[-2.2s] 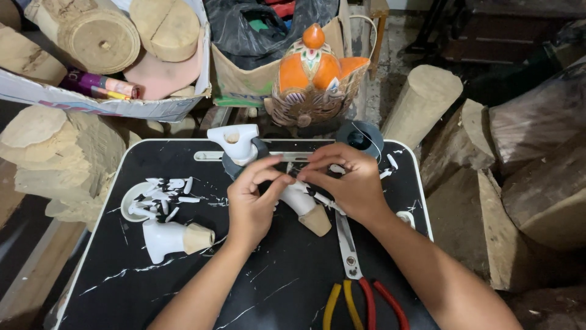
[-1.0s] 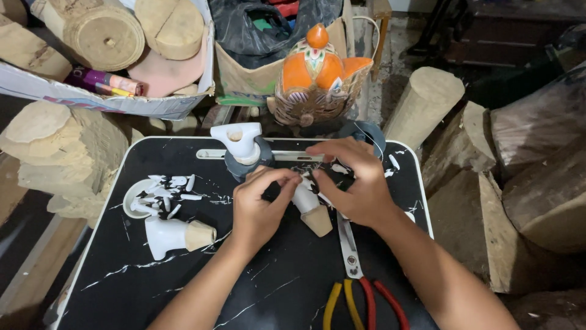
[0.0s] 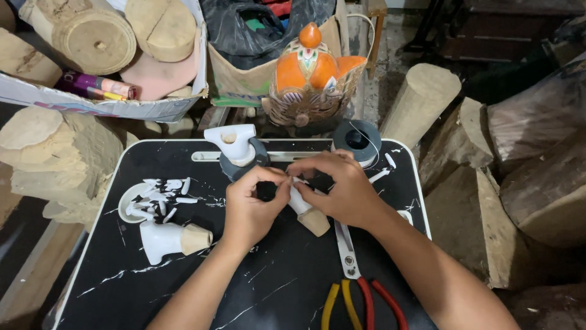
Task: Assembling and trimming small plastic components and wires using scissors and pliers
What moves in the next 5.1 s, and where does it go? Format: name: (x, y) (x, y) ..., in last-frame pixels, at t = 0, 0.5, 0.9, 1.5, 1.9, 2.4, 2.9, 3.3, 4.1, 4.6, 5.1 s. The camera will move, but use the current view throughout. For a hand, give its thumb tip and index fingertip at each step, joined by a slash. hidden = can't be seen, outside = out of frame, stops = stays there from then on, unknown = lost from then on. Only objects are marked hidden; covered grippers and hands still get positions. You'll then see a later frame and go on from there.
jointed white puppet arm: (302, 184) (314, 197) (324, 209) (325, 209) (323, 208) (322, 207) (324, 204) stops
left hand: (291, 182)/(291, 177) (288, 175)/(286, 188) (292, 177)/(289, 188) (291, 179)/(290, 190) (293, 180)/(291, 189) (293, 178)/(287, 189) (289, 178)/(286, 187) (290, 181)/(286, 188) (286, 171)/(282, 170) (289, 171)/(263, 168) (301, 179)/(290, 158)
right hand: (297, 184)/(289, 167) (297, 188)/(291, 172) (295, 177)/(288, 173) (296, 178)/(287, 178) (300, 176)/(295, 176) (295, 180)/(290, 175) (306, 165)/(300, 162) (307, 164)/(304, 163) (308, 158)/(305, 156) stops

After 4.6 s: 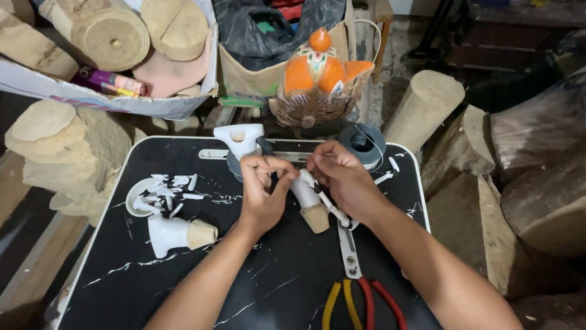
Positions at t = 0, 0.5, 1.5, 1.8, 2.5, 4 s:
left hand: (295, 172)/(270, 168) (307, 179)/(297, 159) (299, 174)/(292, 183) stops

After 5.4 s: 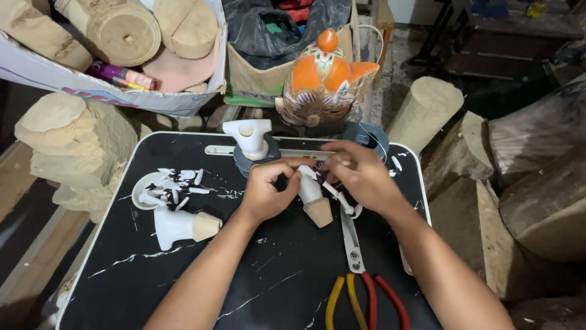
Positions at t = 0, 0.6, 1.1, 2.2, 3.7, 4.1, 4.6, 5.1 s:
white puppet torso with wooden base: (313, 197) (314, 196) (314, 196) (309, 195) (302, 200) stops
jointed white puppet arm: (334, 192) (348, 196) (348, 196) (348, 196) (348, 196) (348, 196) hidden hidden
scissors with red and yellow handles: (356, 268) (353, 259) (354, 264) (366, 252) (368, 233) (368, 233) (370, 225) (367, 225)
left hand: (303, 172)/(294, 186) (303, 171)/(297, 187) (301, 169)/(300, 185) (301, 168)/(299, 179) (300, 167)/(302, 179) (301, 168)/(303, 178) stops
right hand: (331, 165)/(320, 150) (331, 297)/(351, 280) (349, 321)/(353, 274) (369, 296)/(372, 267) (398, 251)/(360, 241) (406, 248)/(361, 252) (413, 234)/(364, 249) (389, 226)/(374, 262)

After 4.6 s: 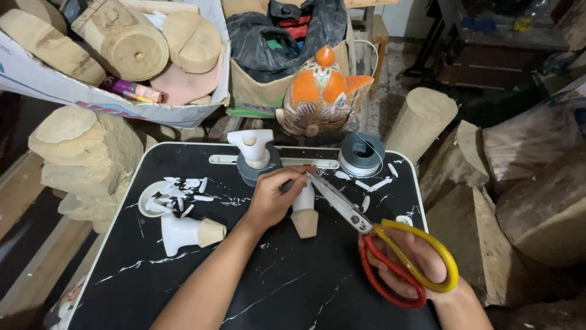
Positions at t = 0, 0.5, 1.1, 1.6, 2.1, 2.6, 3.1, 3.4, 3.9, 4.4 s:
white puppet torso with wooden base: (303, 207) (303, 208) (302, 210) (297, 211) (294, 211) (291, 215) stops
jointed white puppet arm: hidden hidden hidden (338, 204) (337, 205) (328, 210) (323, 215) (322, 216) (319, 221) (318, 222)
scissors with red and yellow handles: (368, 228) (366, 228) (366, 229) (373, 226) (367, 227) (375, 239) stops
left hand: (306, 178)/(309, 181) (306, 180)/(308, 183) (305, 180)/(305, 184) (306, 188)/(297, 163) (300, 187)/(298, 164) (293, 193)/(290, 162) (295, 192)/(292, 160) (294, 194)/(295, 165) (297, 195)/(299, 174) (296, 196)/(305, 177)
right hand: (408, 235)/(363, 251) (386, 228)/(373, 263) (387, 227)/(363, 255) (411, 237)/(374, 261) (385, 246)/(357, 250) (415, 262)/(366, 255) (418, 262)/(367, 257) (415, 260)/(367, 259) (412, 261)/(367, 257) (408, 265)/(365, 256)

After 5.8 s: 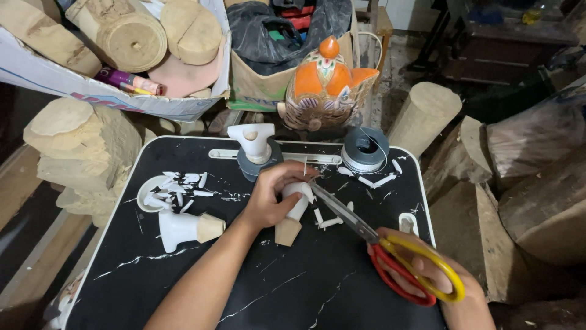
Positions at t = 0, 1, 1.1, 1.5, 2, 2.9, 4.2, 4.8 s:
white puppet torso with wooden base: (292, 214) (292, 214) (292, 215) (293, 213) (292, 214) (295, 203) (304, 200) (303, 199)
jointed white puppet arm: (322, 222) (322, 223) (322, 224) (322, 222) (321, 222) (326, 205) (320, 202) (320, 200)
scissors with red and yellow handles: (375, 239) (375, 239) (375, 238) (375, 236) (376, 223) (363, 222) (348, 230) (348, 230)
left hand: (301, 191)/(311, 171) (301, 195)/(308, 171) (301, 194)/(308, 171) (300, 193)/(309, 172) (299, 192)/(304, 171) (297, 181)/(294, 172) (312, 176)/(308, 161) (309, 168)/(312, 165)
right hand: (418, 266)/(380, 234) (420, 265)/(367, 250) (417, 262)/(366, 245) (413, 254)/(368, 255) (391, 244)/(379, 220) (356, 247)/(371, 235) (320, 173)/(315, 159) (318, 171)/(314, 161)

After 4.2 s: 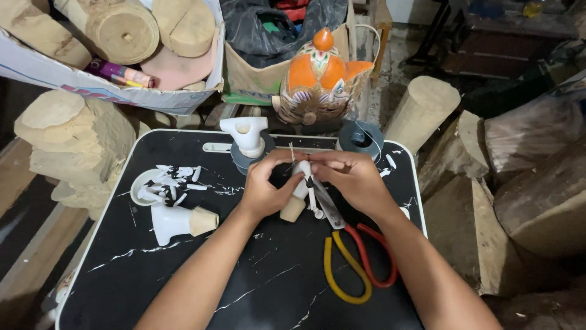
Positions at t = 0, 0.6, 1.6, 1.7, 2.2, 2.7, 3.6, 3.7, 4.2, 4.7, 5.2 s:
left hand: (304, 171)/(301, 155) (302, 162)/(304, 159) (301, 163)/(302, 162) (300, 163)/(301, 163) (303, 165)/(298, 166) (298, 170)/(300, 157) (299, 167)/(298, 167) (298, 166)/(297, 168) stops
right hand: (313, 168)/(308, 153) (311, 166)/(306, 155) (310, 170)/(308, 162) (311, 171)/(306, 164) (306, 175)/(309, 167) (309, 173)/(307, 167) (306, 176)/(306, 169) (306, 177)/(306, 169) (306, 177)/(305, 174) (305, 174)/(302, 170) (312, 172)/(304, 162)

